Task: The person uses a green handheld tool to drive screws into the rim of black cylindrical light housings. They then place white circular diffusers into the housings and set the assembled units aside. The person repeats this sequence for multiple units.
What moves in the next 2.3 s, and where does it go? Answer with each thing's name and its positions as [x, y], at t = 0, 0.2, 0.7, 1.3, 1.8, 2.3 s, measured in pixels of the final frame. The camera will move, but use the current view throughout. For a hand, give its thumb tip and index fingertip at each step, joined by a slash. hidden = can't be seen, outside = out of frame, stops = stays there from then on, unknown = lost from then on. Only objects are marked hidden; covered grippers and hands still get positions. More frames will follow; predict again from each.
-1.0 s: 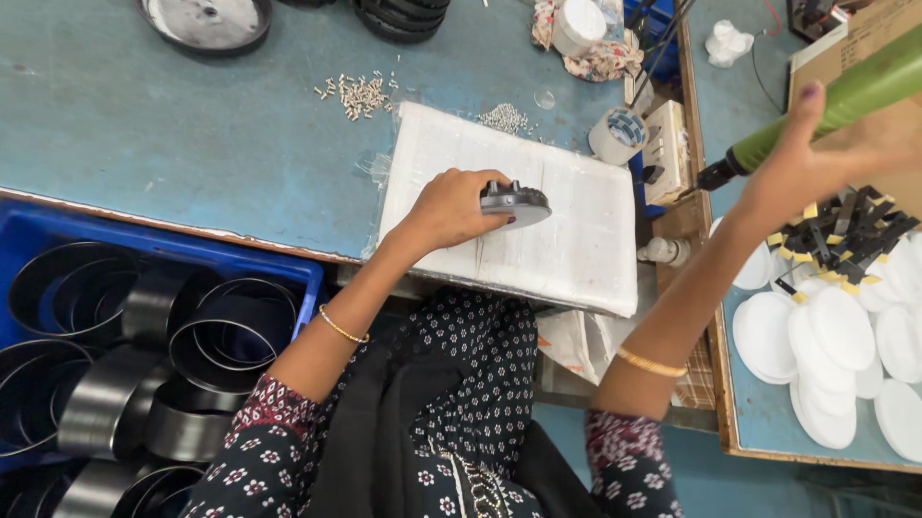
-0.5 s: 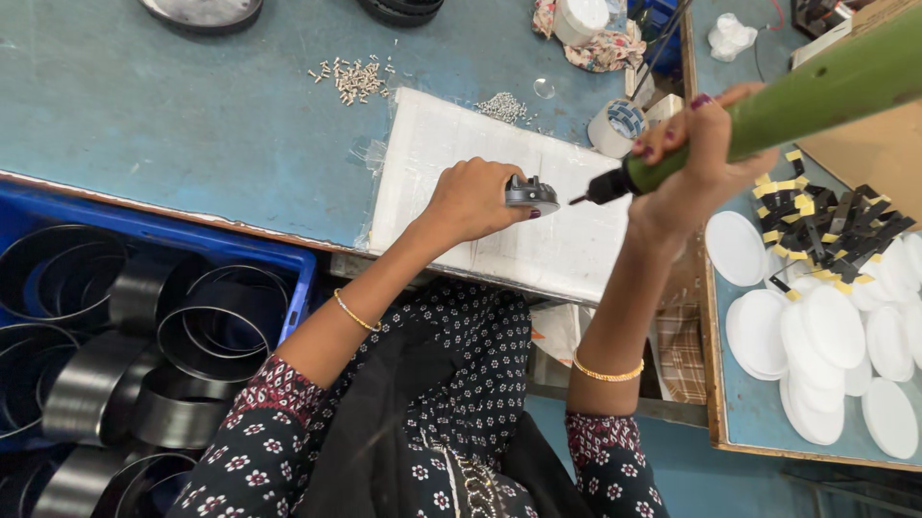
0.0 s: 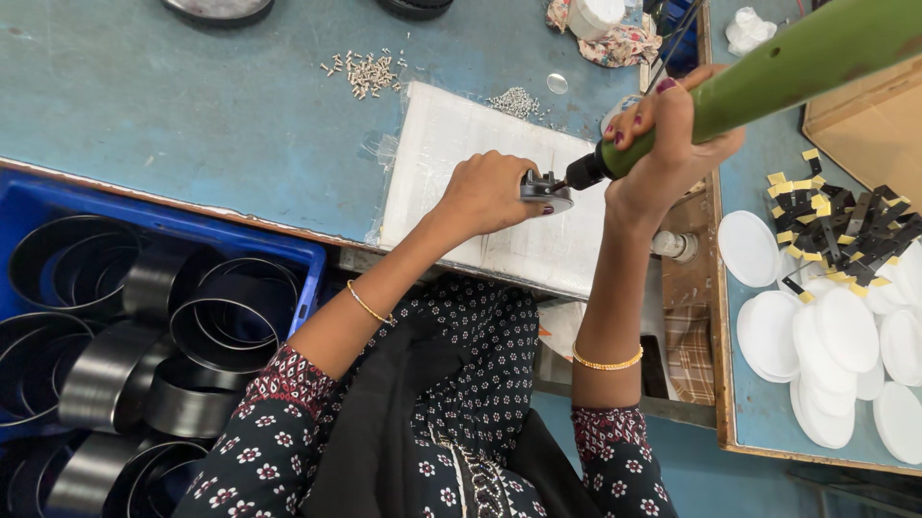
green electric screwdriver: [749, 94] [745, 97] [740, 114] [766, 58] [735, 33] [783, 40]
right hand: [673, 86]/[683, 89] [675, 87]/[686, 88] [677, 101]/[690, 99] [723, 42]/[730, 41] [602, 110]/[604, 105] [603, 106]/[596, 99]

